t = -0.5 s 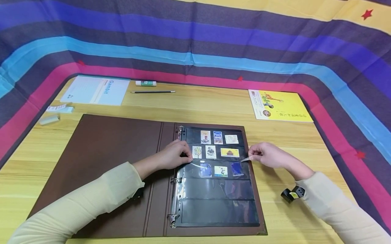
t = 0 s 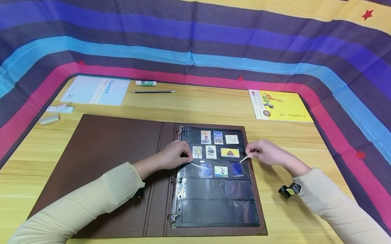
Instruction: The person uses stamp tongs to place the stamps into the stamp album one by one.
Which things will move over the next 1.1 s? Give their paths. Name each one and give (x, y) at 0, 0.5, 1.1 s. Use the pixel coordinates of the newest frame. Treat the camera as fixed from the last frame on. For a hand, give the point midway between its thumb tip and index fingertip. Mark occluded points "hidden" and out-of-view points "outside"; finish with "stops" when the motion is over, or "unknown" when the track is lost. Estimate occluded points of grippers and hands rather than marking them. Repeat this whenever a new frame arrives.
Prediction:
metal stamp tongs: (245, 159) (248, 151) (255, 128)
right hand: (250, 157) (253, 151) (259, 132)

